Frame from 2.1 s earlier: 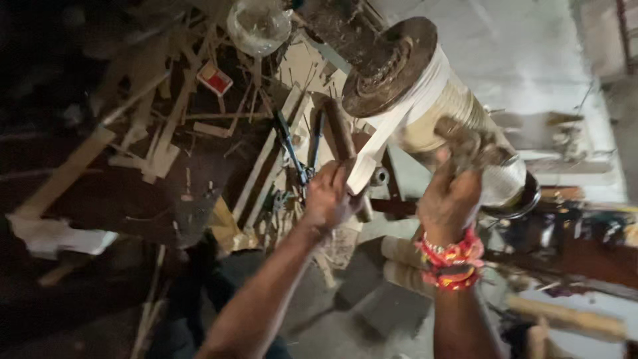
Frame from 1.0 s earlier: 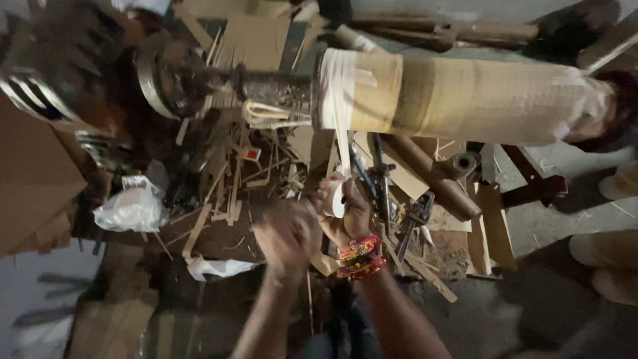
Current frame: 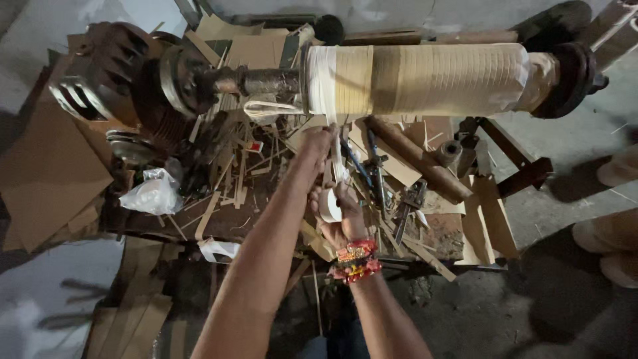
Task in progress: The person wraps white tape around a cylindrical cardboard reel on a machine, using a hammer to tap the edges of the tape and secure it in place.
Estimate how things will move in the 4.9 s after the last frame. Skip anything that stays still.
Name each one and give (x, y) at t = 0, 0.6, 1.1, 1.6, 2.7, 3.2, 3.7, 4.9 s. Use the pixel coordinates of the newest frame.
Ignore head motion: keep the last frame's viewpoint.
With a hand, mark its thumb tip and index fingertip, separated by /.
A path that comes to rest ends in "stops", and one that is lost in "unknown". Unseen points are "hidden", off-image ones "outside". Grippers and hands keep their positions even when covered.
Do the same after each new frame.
white tape roll: (329, 204) (326, 246) (317, 243) (307, 239) (314, 218) (314, 219) (318, 221) (335, 211)
left hand: (331, 120)/(332, 128) (341, 139)/(341, 143) (336, 141)/(335, 144) (340, 140)/(338, 150) (337, 128)/(336, 141) (338, 134)/(335, 138) (340, 134)/(335, 145) (339, 139)/(334, 152)
right hand: (343, 184)/(329, 183) (340, 223)/(324, 225) (329, 227)/(314, 225) (321, 221)/(301, 221) (324, 202)/(309, 201) (325, 202)/(312, 200) (326, 202)/(315, 200) (339, 195)/(327, 195)

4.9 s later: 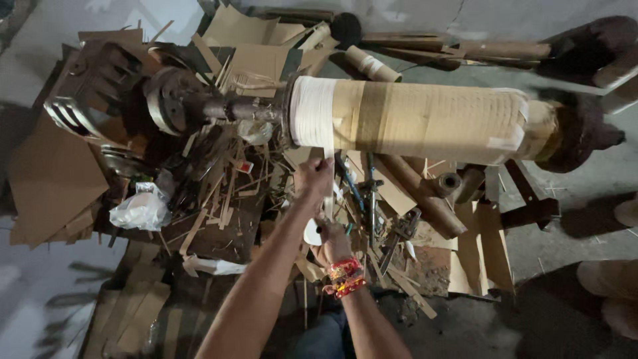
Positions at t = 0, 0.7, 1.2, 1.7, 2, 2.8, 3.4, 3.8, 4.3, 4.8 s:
white tape roll: (314, 232) (307, 233) (312, 236) (339, 232) (357, 237) (404, 290) (426, 288) (437, 274) (434, 270) (442, 267)
left hand: (329, 154)/(324, 166) (331, 159)/(326, 168) (337, 152)/(334, 163) (354, 155)/(350, 167) (360, 150)/(353, 153) (402, 182)/(394, 185) (436, 183)/(436, 188) (450, 183)/(438, 187) (455, 185)/(446, 190) (474, 176)/(460, 185)
right hand: (319, 217)/(309, 214) (314, 213)/(305, 210) (322, 219)/(314, 219) (347, 214)/(341, 212) (367, 222)/(351, 225) (411, 268)/(393, 271) (441, 270)/(422, 268) (452, 259)/(433, 257) (449, 251)/(429, 251) (460, 253)/(440, 251)

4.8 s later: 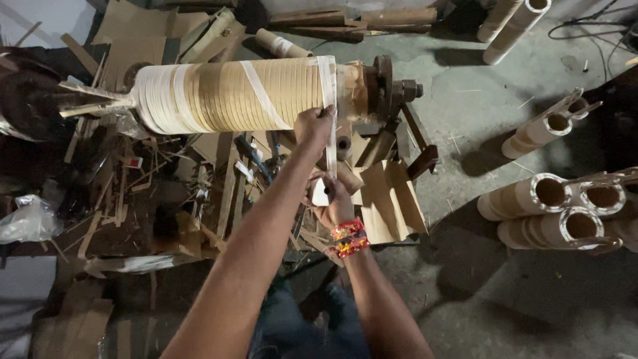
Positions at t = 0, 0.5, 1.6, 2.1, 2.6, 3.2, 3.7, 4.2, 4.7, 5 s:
white tape roll: (321, 192) (317, 196) (331, 196) (330, 190) (332, 200) (331, 201) (327, 197) (331, 192) (324, 202) (322, 206)
metal-headed hammer: (276, 171) (276, 171) (275, 170) (279, 164) (230, 183) (296, 78) (311, 76) (321, 81) (311, 52) (293, 40)
left hand: (334, 109)/(329, 121) (339, 114)/(336, 128) (285, 187)/(278, 193) (289, 177)/(284, 185) (230, 193)/(232, 207) (302, 103)/(296, 109) (318, 89)/(308, 88) (317, 83)/(298, 96) (322, 74)/(310, 85) (312, 60)/(299, 77)
right hand: (333, 177)/(316, 179) (331, 176)/(315, 174) (351, 180)/(334, 178) (343, 178)/(326, 181) (342, 182)/(323, 188) (339, 184)/(322, 191) (335, 181)/(320, 186) (338, 175)/(324, 180) (335, 184)/(319, 188) (334, 187)/(318, 191)

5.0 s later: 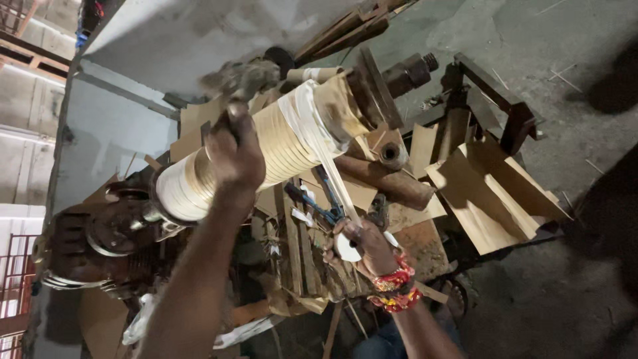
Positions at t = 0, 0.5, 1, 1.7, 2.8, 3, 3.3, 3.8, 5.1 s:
white tape roll: (348, 245) (350, 253) (352, 253) (360, 264) (359, 261) (359, 264) (363, 266) (366, 276) (354, 290)
metal-headed hammer: (241, 90) (275, 104) (287, 104) (275, 98) (271, 120) (254, 117) (261, 106) (289, 126) hidden
left hand: (259, 101)/(264, 121) (278, 119)/(279, 133) (259, 108)/(266, 120) (272, 115)/(273, 132) (274, 133)/(278, 144) (274, 129)/(278, 136) (278, 129)/(280, 134) (277, 159)/(280, 164) (336, 170)/(343, 174)
right hand: (353, 220)/(339, 228) (354, 229)/(339, 239) (358, 235)/(345, 242) (364, 242)/(351, 250) (363, 240)/(350, 248) (363, 240)/(350, 247) (368, 243)/(354, 251) (363, 252)/(356, 261) (357, 266)/(344, 273)

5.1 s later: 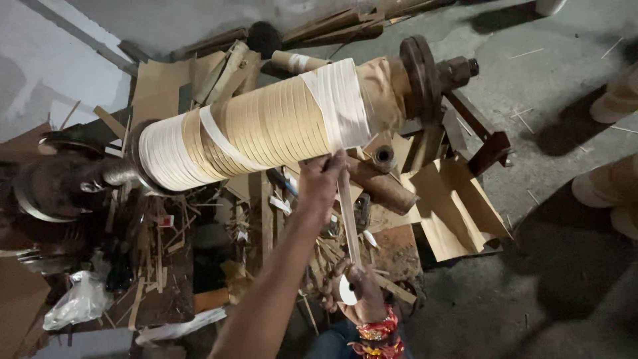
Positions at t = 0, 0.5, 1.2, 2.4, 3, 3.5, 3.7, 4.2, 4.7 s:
white tape roll: (348, 289) (348, 299) (338, 294) (323, 303) (327, 297) (322, 307) (323, 311) (317, 314) (325, 310)
left hand: (341, 165)/(346, 170) (333, 155)/(336, 171) (336, 159)/(332, 170) (332, 159)/(327, 163) (331, 160)/(321, 164) (329, 165)/(324, 168) (329, 163)/(325, 165) (327, 167)/(321, 169) (327, 165)/(322, 171)
right hand: (354, 266)/(337, 271) (354, 278)/(339, 282) (345, 274)/(331, 276) (329, 282)/(314, 288) (333, 278)/(319, 279) (329, 284)/(314, 293) (329, 288)/(316, 298) (321, 289)/(310, 300) (329, 290)/(317, 296)

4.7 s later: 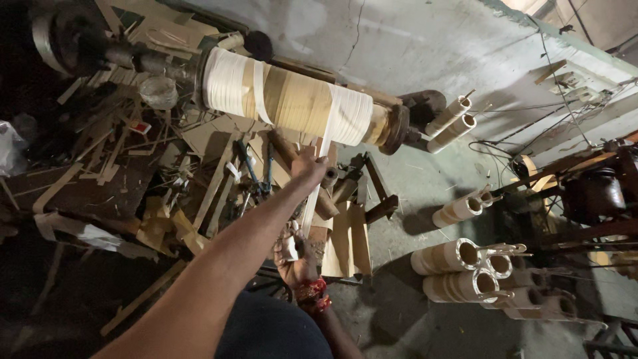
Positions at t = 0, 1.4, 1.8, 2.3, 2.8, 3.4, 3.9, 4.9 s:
white tape roll: (290, 248) (275, 254) (276, 249) (291, 249) (295, 231) (302, 217) (301, 235) (307, 172)
left hand: (327, 156)/(316, 159) (321, 152)/(313, 154) (326, 149)/(314, 146) (326, 157)/(324, 157) (288, 191)/(280, 188) (300, 224)/(292, 225) (299, 235)/(303, 240) (304, 170)/(304, 167)
right hand: (301, 235)/(289, 237) (291, 236)/(272, 240) (286, 238)/(277, 244) (305, 235)/(291, 236) (300, 223)/(292, 226) (309, 206)/(304, 206) (303, 205)/(305, 205) (364, 108)/(361, 114)

